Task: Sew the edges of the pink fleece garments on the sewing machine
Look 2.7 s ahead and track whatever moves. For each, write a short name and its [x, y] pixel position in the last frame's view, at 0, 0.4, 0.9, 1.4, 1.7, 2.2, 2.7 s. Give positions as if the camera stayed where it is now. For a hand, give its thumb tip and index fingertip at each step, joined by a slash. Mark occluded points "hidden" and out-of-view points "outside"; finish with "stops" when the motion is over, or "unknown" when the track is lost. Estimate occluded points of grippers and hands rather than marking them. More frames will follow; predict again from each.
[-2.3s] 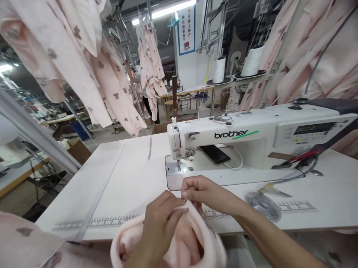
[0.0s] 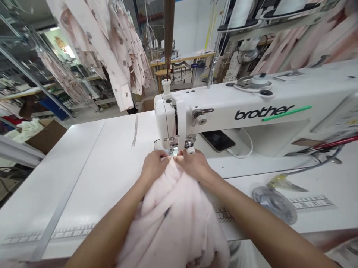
pink fleece top with bear print: [173, 220] [177, 217] [177, 205] [177, 213] [177, 217] [176, 214] [174, 215]
left hand: [168, 157]/[169, 160] [166, 157]/[169, 158] [165, 156]/[169, 156] [165, 154]/[168, 156] [164, 153]/[168, 154] [164, 152]/[167, 152] [164, 152]/[166, 151]

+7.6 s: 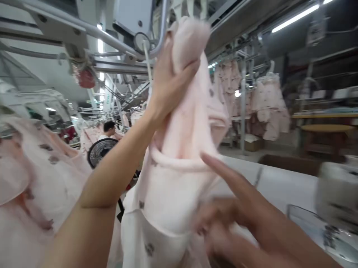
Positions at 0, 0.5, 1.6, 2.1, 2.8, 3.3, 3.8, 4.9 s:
pink fleece top with bear print: [176, 164] [271, 260] outside outside outside outside outside outside
left hand: [186, 62]/[181, 47] [239, 204]/[230, 196] [317, 263]/outside [312, 267]/outside [304, 246]/[306, 237] [341, 257]/[326, 253] [321, 235]/[332, 245] [318, 230]/[327, 237]

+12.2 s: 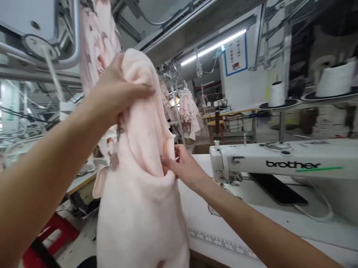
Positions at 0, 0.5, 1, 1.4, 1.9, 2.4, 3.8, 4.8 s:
pink fleece top with bear print: [143, 175] [196, 239] [218, 263] [217, 257] [218, 250] [215, 236] [227, 249] [227, 234]
right hand: [162, 153]/[167, 152] [227, 214]/[224, 221] [239, 234]/[231, 236] [227, 223]/[232, 229] [226, 213]/[227, 224] [225, 211]/[219, 214] [235, 194]/[235, 197] [234, 193]/[234, 197]

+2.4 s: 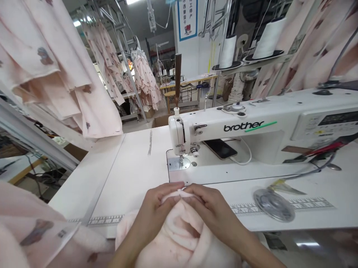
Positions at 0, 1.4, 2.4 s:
pink fleece top with bear print: [179, 234] [187, 219] [186, 203]
left hand: [178, 195]/[184, 187] [179, 164]/[181, 166] [177, 161]/[179, 162]
right hand: [187, 195]/[181, 200] [190, 163]/[190, 165] [190, 162]/[189, 165]

